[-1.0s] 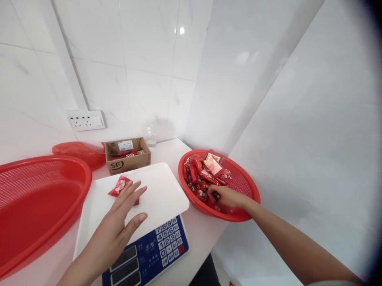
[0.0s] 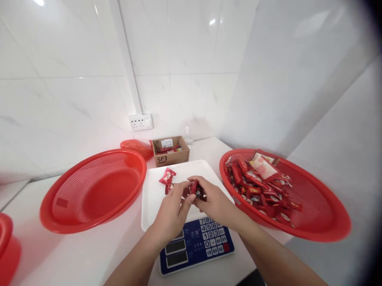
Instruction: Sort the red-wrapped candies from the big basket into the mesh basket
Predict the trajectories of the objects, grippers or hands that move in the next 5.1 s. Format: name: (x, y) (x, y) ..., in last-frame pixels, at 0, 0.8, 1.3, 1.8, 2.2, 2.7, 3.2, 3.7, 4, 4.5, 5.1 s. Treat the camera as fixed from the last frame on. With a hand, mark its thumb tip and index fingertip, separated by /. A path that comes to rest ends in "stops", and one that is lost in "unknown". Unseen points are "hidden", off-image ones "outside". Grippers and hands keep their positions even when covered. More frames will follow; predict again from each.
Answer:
long dark red candy with white label: (191, 189) (184, 194) (190, 203) (191, 209) (188, 203) (193, 205) (193, 203) (194, 205) (192, 208) (188, 210) (190, 203)
small red and black candy: (200, 193) (199, 205) (205, 223) (203, 231) (197, 228) (204, 201) (197, 223) (203, 230) (204, 236) (195, 229) (194, 222)
left hand: (191, 193)/(193, 185) (172, 184)/(180, 192) (195, 211)/(198, 188) (194, 222)/(197, 200) (189, 209)/(193, 192) (199, 216)/(198, 201) (194, 207)/(196, 199) (187, 199)/(201, 195) (186, 210)/(205, 198) (182, 202)/(190, 199) (200, 213)/(198, 204)
right hand: (190, 198)/(185, 183) (202, 200)/(182, 195) (196, 200)/(191, 217) (195, 204)/(189, 222) (194, 212)/(181, 213) (186, 211)/(185, 203) (190, 217)/(189, 220) (203, 207)/(194, 229) (200, 203)/(194, 231) (199, 213)/(187, 228) (186, 213)/(187, 227)

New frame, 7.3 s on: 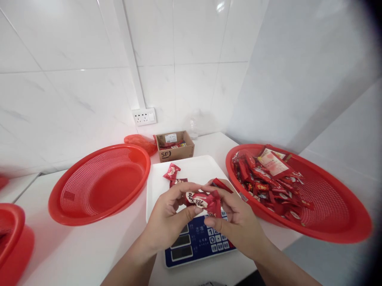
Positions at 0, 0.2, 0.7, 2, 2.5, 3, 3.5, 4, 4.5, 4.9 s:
long dark red candy with white label: (201, 200) (201, 200) (200, 202) (182, 191) hidden hidden hidden hidden hidden (189, 193)
small red and black candy: (220, 188) (220, 188) (210, 215) (215, 185) (202, 190) (204, 205) (205, 198) (207, 200) (189, 192) (188, 199)
left hand: (203, 208)/(204, 189) (198, 203)/(201, 191) (205, 212)/(201, 186) (180, 186)/(183, 178) (204, 194)/(201, 206) (203, 199)/(201, 219) (212, 210)/(201, 193) (199, 204)/(204, 191) (188, 195)/(191, 193) (187, 209)/(186, 184)
right hand: (204, 219)/(198, 189) (214, 219)/(201, 191) (208, 199)/(204, 220) (206, 187)/(202, 179) (200, 199)/(205, 165) (208, 210)/(198, 203) (200, 207)/(202, 200) (201, 208)/(206, 205) (212, 204)/(207, 192) (228, 206)/(222, 200)

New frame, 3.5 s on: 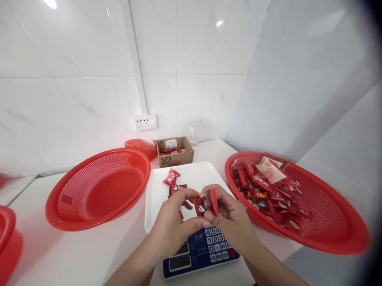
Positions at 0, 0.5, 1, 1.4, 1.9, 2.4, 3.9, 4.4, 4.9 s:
small red and black candy: (205, 205) (207, 206) (189, 198) (188, 206) (188, 206) (188, 206) (188, 206) (189, 204) (186, 206)
left hand: (213, 217)/(201, 199) (199, 211)/(204, 197) (188, 202)/(191, 199) (187, 216)/(185, 190) (191, 193)/(188, 172) (188, 192)/(184, 172) (189, 200)/(184, 175) (198, 206)/(190, 177) (195, 223)/(194, 205)
right hand: (201, 213)/(203, 206) (202, 215)/(206, 211) (212, 211)/(207, 198) (228, 214)/(221, 207) (266, 203)/(255, 196) (267, 224)/(263, 221) (224, 187)/(215, 179) (274, 170)/(284, 163) (293, 179)/(297, 170)

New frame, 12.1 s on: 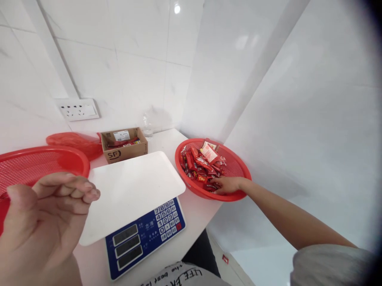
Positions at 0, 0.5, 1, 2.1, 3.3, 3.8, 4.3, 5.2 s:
red candy with gold ends: hidden hidden hidden hidden (174, 168) (111, 188) (126, 190) (112, 186)
bunch of a maroon packet and a red candy: hidden hidden hidden hidden (189, 161) (145, 184) (145, 189) (144, 181)
right hand: (214, 192)/(211, 188) (203, 193)/(200, 189) (197, 191)/(195, 189) (195, 188)/(191, 186) (173, 169)/(179, 157) (125, 193)/(135, 179) (121, 202)/(122, 173) (118, 191)/(124, 177)

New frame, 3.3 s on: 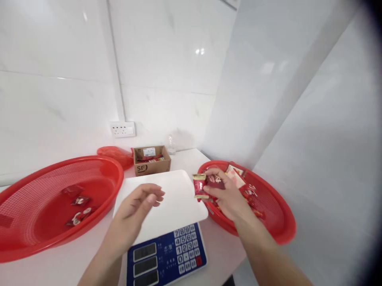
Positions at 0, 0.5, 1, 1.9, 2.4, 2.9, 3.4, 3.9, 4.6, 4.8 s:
red candy with gold ends: (200, 187) (150, 195) (162, 199) (150, 193) (153, 203) (155, 197) (157, 196) (162, 198) stops
bunch of a maroon packet and a red candy: (215, 183) (176, 197) (177, 201) (174, 195) (174, 204) (175, 202) (180, 197) (179, 201) (184, 201) (186, 204)
left hand: (156, 192)/(159, 191) (152, 197)/(154, 195) (155, 195)/(156, 193) (158, 198)/(159, 186) (160, 211)/(162, 190) (159, 203)/(163, 185) (162, 196)/(166, 181) (161, 198)/(172, 181) (168, 200)/(174, 191) (169, 205)/(168, 197)
right hand: (200, 188)/(205, 177) (160, 202)/(167, 191) (160, 208)/(158, 183) (154, 198)/(158, 188) (162, 198)/(163, 202) (166, 194)/(165, 197) (166, 196)/(164, 194) (169, 202)/(162, 196) (170, 201)/(164, 195) (171, 204)/(164, 200)

